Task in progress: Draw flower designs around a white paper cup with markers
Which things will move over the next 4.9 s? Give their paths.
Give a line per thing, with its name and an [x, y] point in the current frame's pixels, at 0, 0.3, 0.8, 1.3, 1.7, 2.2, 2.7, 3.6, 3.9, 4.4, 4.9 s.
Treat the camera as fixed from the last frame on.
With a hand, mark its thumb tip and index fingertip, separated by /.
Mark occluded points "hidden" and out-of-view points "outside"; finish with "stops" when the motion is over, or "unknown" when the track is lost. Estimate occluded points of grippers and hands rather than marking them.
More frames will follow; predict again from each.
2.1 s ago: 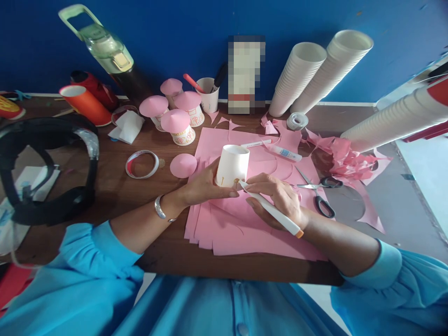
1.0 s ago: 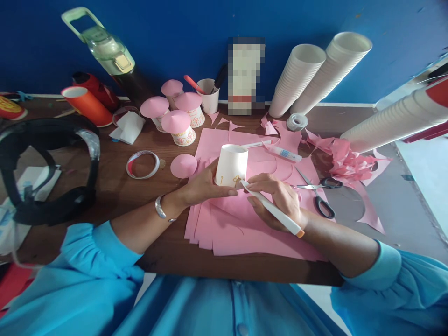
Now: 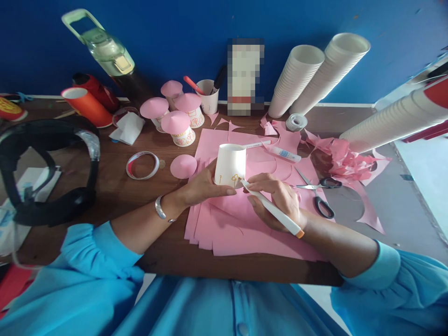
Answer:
left hand: [236, 195]/[239, 164] [236, 194]/[238, 165] [238, 195]/[238, 165] [236, 192]/[238, 164] [233, 179]/[241, 159] [235, 188]/[238, 165] [236, 189]/[239, 165] [235, 191]/[240, 171] stops
right hand: [249, 195]/[248, 189] [249, 195]/[246, 191] [248, 197]/[246, 191] [248, 201]/[247, 192] [253, 197]/[254, 180] [253, 205]/[250, 183] [250, 207]/[246, 185] [249, 198]/[247, 192] [249, 199]/[246, 195] [248, 199]/[245, 196] [245, 201]/[241, 196]

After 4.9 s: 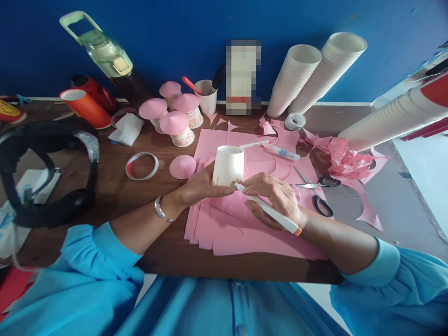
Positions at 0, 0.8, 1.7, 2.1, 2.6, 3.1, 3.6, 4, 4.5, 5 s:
right hand: [244, 201]/[240, 195] [246, 197]/[244, 193] [246, 197]/[244, 191] [247, 196]/[247, 190] [249, 196]/[247, 190] [248, 197]/[246, 192] [250, 195]/[248, 188] [251, 195]/[248, 190] [250, 195]/[247, 192] [250, 199]/[247, 192]

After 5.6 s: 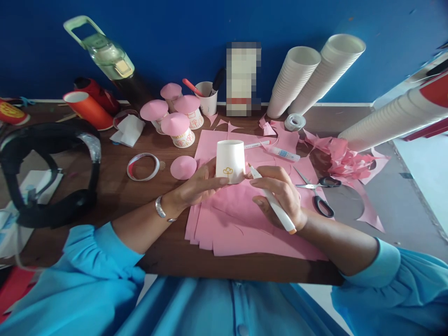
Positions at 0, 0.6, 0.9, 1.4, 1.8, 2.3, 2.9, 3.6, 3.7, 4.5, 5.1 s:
white marker with orange end: [272, 201] [268, 212] [267, 212] [266, 210] [267, 212] [263, 214] [271, 202] [261, 207] [260, 210] [264, 203] [261, 207]
left hand: [233, 180]/[244, 164] [238, 190]/[235, 164] [241, 191]/[237, 163] [239, 192]/[236, 163] [242, 193]/[237, 166] [243, 195]/[237, 170] [237, 187]/[235, 160] [233, 183]/[238, 166] [234, 183]/[238, 166] [230, 182]/[239, 166] [224, 183]/[240, 158]
right hand: [255, 200]/[249, 181] [245, 203]/[244, 197] [245, 199]/[243, 194] [244, 198]/[242, 193] [245, 200]/[242, 196] [243, 202]/[239, 198] [253, 203]/[248, 185] [247, 216]/[238, 192] [246, 220]/[237, 194] [247, 211]/[246, 182] [243, 214]/[241, 187]

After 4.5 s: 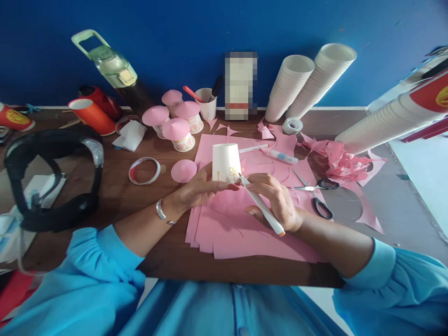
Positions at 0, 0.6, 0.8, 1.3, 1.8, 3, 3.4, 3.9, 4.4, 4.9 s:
white paper cup with flower drawings: [226, 163] [224, 164] [223, 160] [224, 164] [225, 165] [235, 183] stops
white marker with orange end: [262, 205] [259, 209] [262, 209] [260, 209] [263, 205] [276, 170] [288, 175] [297, 149] [284, 156] [277, 160]
left hand: [230, 185]/[238, 169] [224, 185]/[239, 161] [224, 179]/[236, 162] [229, 185]/[237, 167] [228, 185]/[237, 169] [246, 211]/[237, 158] [224, 170]/[218, 159] [226, 175]/[229, 170] [215, 157]/[219, 153] [221, 160]/[221, 154]
right hand: [247, 213]/[244, 185] [243, 217]/[240, 190] [245, 216]/[243, 190] [244, 216]/[241, 193] [249, 212]/[244, 187] [258, 170]/[262, 153] [275, 161]/[267, 152] [288, 145]/[284, 137] [283, 156]/[273, 153] [273, 162]/[262, 156]

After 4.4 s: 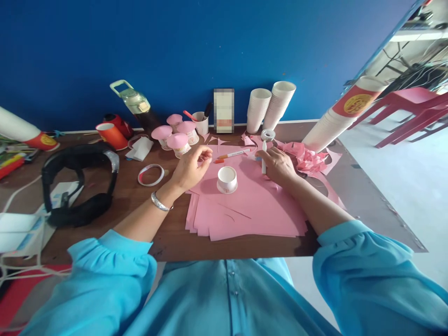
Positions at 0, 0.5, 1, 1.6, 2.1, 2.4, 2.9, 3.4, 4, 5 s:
white marker with orange end: [264, 158] [259, 161] [264, 161] [260, 161] [254, 164] [253, 160] [254, 163] [250, 165] [243, 168] [241, 165]
white marker with red end: [237, 153] [237, 153] [237, 153] [237, 153] [237, 153] [237, 153] [237, 153] [237, 153] [237, 153] [261, 162]
red-orange marker cap: [219, 161] [219, 161] [220, 160] [225, 157] [229, 163] stops
left hand: [209, 159]/[211, 155] [213, 161]/[213, 157] [218, 165]/[219, 162] [229, 160]/[228, 158] [234, 166]/[234, 163] [233, 166]/[234, 164] [231, 167]/[232, 166] [232, 167]/[232, 166] [224, 158]/[224, 158] [212, 157]/[224, 155]
right hand: [263, 158]/[256, 156] [256, 163]/[247, 159] [253, 161]/[248, 153] [250, 158]/[250, 160] [245, 165]/[242, 162] [253, 157]/[245, 160] [250, 160]/[247, 161] [244, 166]/[238, 165] [248, 167]/[244, 167] [251, 160]/[247, 161]

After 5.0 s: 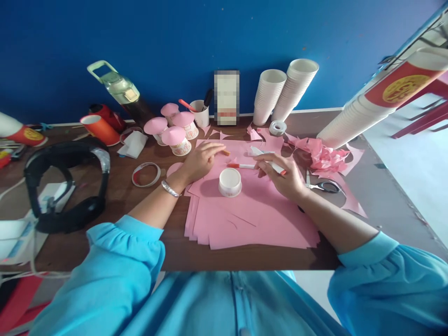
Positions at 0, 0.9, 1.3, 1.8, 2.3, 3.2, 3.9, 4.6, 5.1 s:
white paper cup with flower drawings: [230, 182] [228, 165] [227, 158] [225, 155] [223, 154] [225, 158] [225, 154] [229, 159] [230, 160]
white marker with red end: [270, 162] [277, 156] [246, 156] [256, 170] [257, 177] [257, 188] [255, 181] [259, 191] [258, 190]
left hand: [213, 154]/[227, 152] [225, 169]/[232, 157] [224, 156]/[236, 152] [234, 174]/[233, 144] [232, 174]/[235, 146] [235, 180]/[234, 145] [229, 171]/[235, 150] [236, 179]/[236, 158] [236, 181]/[236, 161]
right hand: [259, 161]/[253, 162] [266, 159]/[259, 156] [231, 174]/[231, 159] [243, 179]/[240, 171] [247, 182]/[244, 175] [241, 181]/[237, 178] [240, 178]/[236, 166] [241, 181]/[235, 180] [240, 179]/[236, 181]

